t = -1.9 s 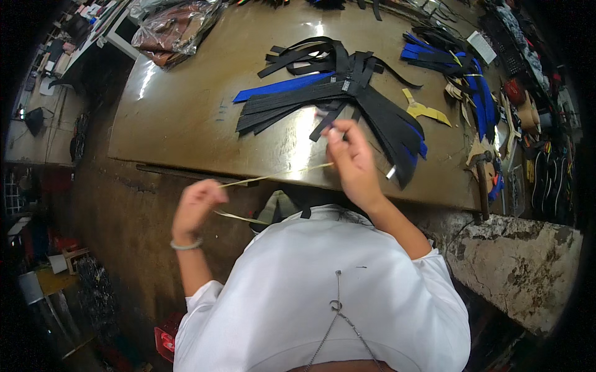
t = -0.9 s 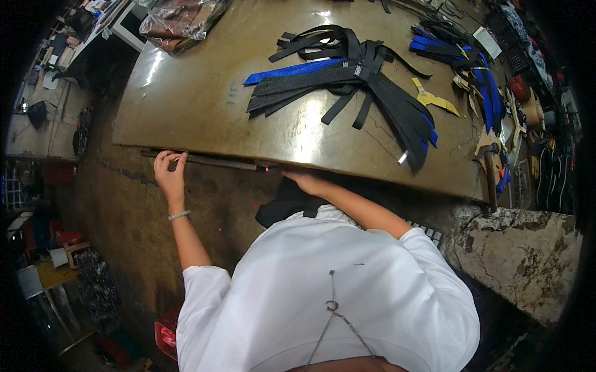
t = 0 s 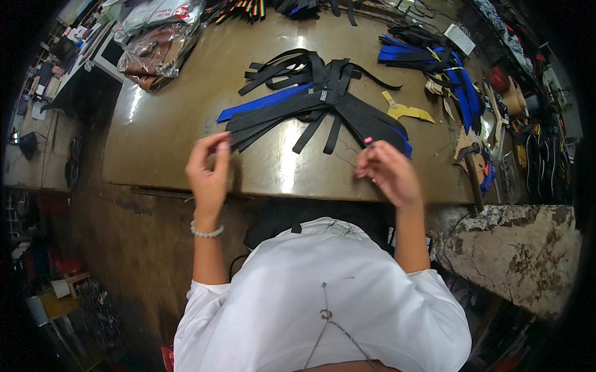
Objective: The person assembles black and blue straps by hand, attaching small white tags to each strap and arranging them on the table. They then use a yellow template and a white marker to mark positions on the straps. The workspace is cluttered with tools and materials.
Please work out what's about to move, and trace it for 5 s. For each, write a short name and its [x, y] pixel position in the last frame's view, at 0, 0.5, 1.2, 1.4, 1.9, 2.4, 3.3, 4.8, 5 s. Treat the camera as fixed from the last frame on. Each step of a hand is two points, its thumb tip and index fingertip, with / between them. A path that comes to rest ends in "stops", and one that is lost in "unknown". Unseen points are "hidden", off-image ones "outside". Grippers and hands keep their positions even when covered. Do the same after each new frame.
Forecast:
purple lighter with pink tip: [370, 144] [451, 134] [440, 127] [435, 125] [435, 127] [429, 129] [473, 147] [335, 77] [354, 68]
left hand: [223, 143]/[226, 136] [311, 208]/[318, 209] [257, 216]/[250, 210] [259, 255]/[256, 256] [240, 216]/[238, 222] [309, 211]/[303, 199] [322, 110]/[315, 92] [324, 172]/[317, 164] [313, 105]/[312, 89]
right hand: [381, 150]/[369, 154] [454, 148]/[450, 140] [439, 132]/[439, 129] [435, 132]/[436, 130] [434, 135]/[435, 131] [431, 135]/[433, 131] [472, 148]/[472, 151] [342, 80]/[338, 85] [373, 72]/[365, 75]

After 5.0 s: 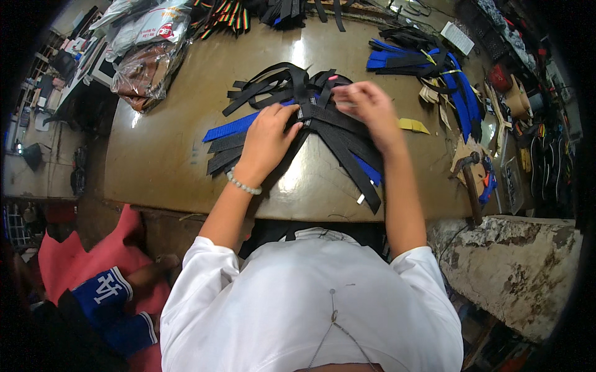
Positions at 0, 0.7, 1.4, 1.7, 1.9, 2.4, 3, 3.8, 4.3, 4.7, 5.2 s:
purple lighter with pink tip: [337, 82] [299, 110] [358, 81] [350, 82] [357, 81] [339, 91] [316, 99] [321, 94] [416, 68] [310, 97] [310, 109]
black Y-shaped strap with white tag: [302, 113] [295, 119] [292, 116] [295, 111] [205, 28] [180, 102] stops
black Y-shaped strap with white tag: hidden hidden [309, 121] [309, 121] [309, 121] [310, 121] [308, 112] [302, 114] [294, 107] [293, 112] [292, 114]
left hand: [297, 124]/[295, 107] [287, 117]/[284, 117] [315, 178]/[318, 173] [277, 98]/[288, 82] [184, 55]/[174, 43] [314, 135]/[307, 112] [304, 104]/[294, 105] [309, 191]/[306, 188] [287, 110]/[285, 97] [286, 108]/[283, 111] [284, 110]/[280, 116]
right hand: [358, 84]/[350, 88] [304, 114]/[309, 108] [367, 89]/[359, 91] [360, 89]/[354, 93] [367, 88]/[361, 92] [348, 95]/[343, 100] [324, 104]/[323, 107] [328, 100]/[327, 104] [414, 76]/[402, 77] [315, 102]/[316, 103] [314, 115]/[321, 114]

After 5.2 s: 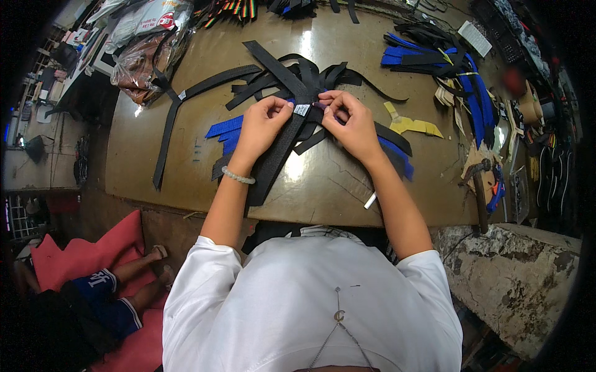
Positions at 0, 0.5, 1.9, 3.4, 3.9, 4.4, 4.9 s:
purple lighter with pink tip: [320, 106] [310, 105] [363, 69] [321, 95] [317, 101] [392, 79] [486, 158]
black Y-shaped strap with white tag: [301, 110] [302, 110] [154, 72] [171, 94] stops
black Y-shaped strap with white tag: hidden hidden [302, 115] [310, 108] [306, 110] [304, 112] [302, 103]
left hand: [292, 106]/[287, 111] [289, 105]/[286, 108] [148, 88]/[137, 88] [304, 100]/[296, 102] [299, 101]/[292, 105] [333, 201]/[327, 187] [296, 107]/[293, 94]
right hand: [324, 112]/[331, 111] [311, 110]/[318, 110] [370, 78]/[362, 81] [325, 99]/[330, 98] [316, 107]/[322, 102] [407, 96]/[400, 94] [483, 159]/[483, 159]

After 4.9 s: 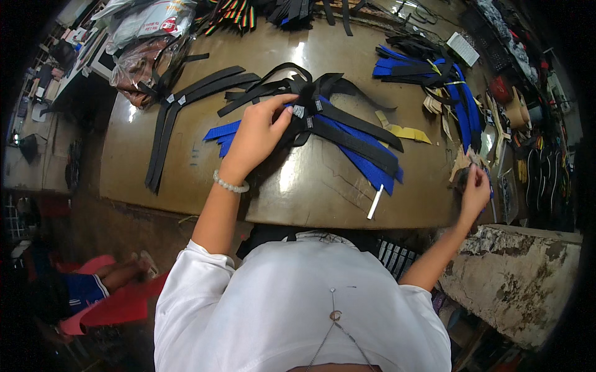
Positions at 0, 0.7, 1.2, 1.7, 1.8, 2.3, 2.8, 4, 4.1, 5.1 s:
purple lighter with pink tip: [473, 162] [305, 112] [307, 108] [310, 121] [309, 120] [365, 82] hidden [314, 107] [314, 107] [473, 138]
black Y-shaped strap with white tag: [298, 111] [298, 118] [299, 119] [295, 119] [295, 119] [295, 114] [300, 82] [166, 115] stops
left hand: [293, 115]/[290, 103] [287, 114]/[284, 117] [295, 114]/[289, 113] [287, 112]/[286, 118] [287, 112]/[285, 117] [323, 152]/[317, 155] [274, 78]/[275, 56] [301, 107]/[296, 107] [300, 107]/[295, 107] [315, 152]/[312, 137]
right hand: [471, 163]/[471, 164] [306, 117]/[313, 114] [309, 112]/[315, 111] [301, 122]/[309, 116] [301, 122]/[309, 116] [374, 89]/[365, 92] [425, 153]/[420, 156] [320, 114]/[324, 112] [319, 115]/[323, 112] [466, 147]/[464, 145]

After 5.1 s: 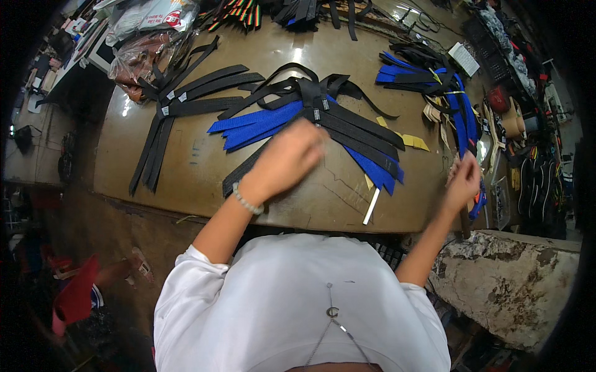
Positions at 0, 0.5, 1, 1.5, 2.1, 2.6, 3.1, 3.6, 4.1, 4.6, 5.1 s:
purple lighter with pink tip: [470, 147] [410, 114] [313, 110] [315, 115] [361, 91] [361, 91] [333, 101] [326, 102] [319, 108] [464, 123] [464, 147]
black Y-shaped strap with white tag: [317, 114] [314, 100] [306, 103] [306, 104] [307, 100] [133, 31] [148, 122] stops
black Y-shaped strap with white tag: hidden [317, 122] [317, 122] [317, 122] [317, 122] [317, 122] [319, 122] [317, 109] [313, 112] [325, 113] [312, 96]
left hand: [317, 156]/[315, 141] [299, 117]/[297, 109] [297, 114]/[291, 114] [293, 113]/[288, 115] [295, 100]/[314, 88] [145, 45]/[136, 35] [311, 134]/[302, 115] [315, 100]/[307, 99] [307, 103]/[299, 106] [329, 164]/[318, 154] [307, 103]/[304, 94]
right hand: [463, 156]/[460, 153] [419, 134]/[414, 131] [313, 115]/[318, 115] [308, 116]/[313, 116] [369, 97]/[363, 99] [370, 99]/[364, 101] [340, 104]/[339, 107] [329, 105]/[332, 107] [321, 111]/[325, 109] [463, 141]/[459, 137] [460, 156]/[458, 156]

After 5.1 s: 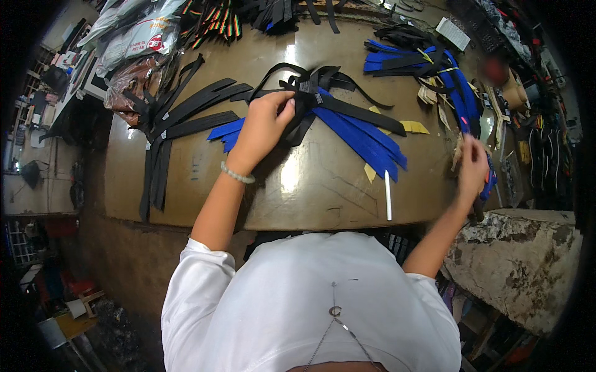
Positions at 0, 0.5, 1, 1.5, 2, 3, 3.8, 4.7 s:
purple lighter with pink tip: [466, 126] [315, 103] [310, 108] [435, 112] [442, 115] [457, 120] [318, 97] [332, 76]
black Y-shaped strap with white tag: [300, 97] [298, 90] [298, 90] [296, 89] [232, 25] [153, 141] stops
black Y-shaped strap with white tag: [319, 98] [319, 98] [319, 98] [319, 98] [319, 98] [318, 90] [307, 96] [315, 96]
white marker: [388, 195] [388, 195] [388, 195] [388, 195] [403, 174] [427, 178] stops
left hand: [295, 105]/[292, 96] [292, 103]/[289, 104] [287, 106]/[284, 106] [319, 142]/[323, 132] [228, 48]/[222, 30] [307, 105]/[300, 86] [297, 92]/[292, 95] [309, 126]/[305, 114]
right hand: [462, 136]/[460, 136] [305, 96]/[309, 99] [302, 101]/[307, 99] [442, 113]/[435, 114] [401, 191]/[402, 189] [459, 131]/[457, 129] [315, 94]/[320, 94] [337, 76]/[331, 80]

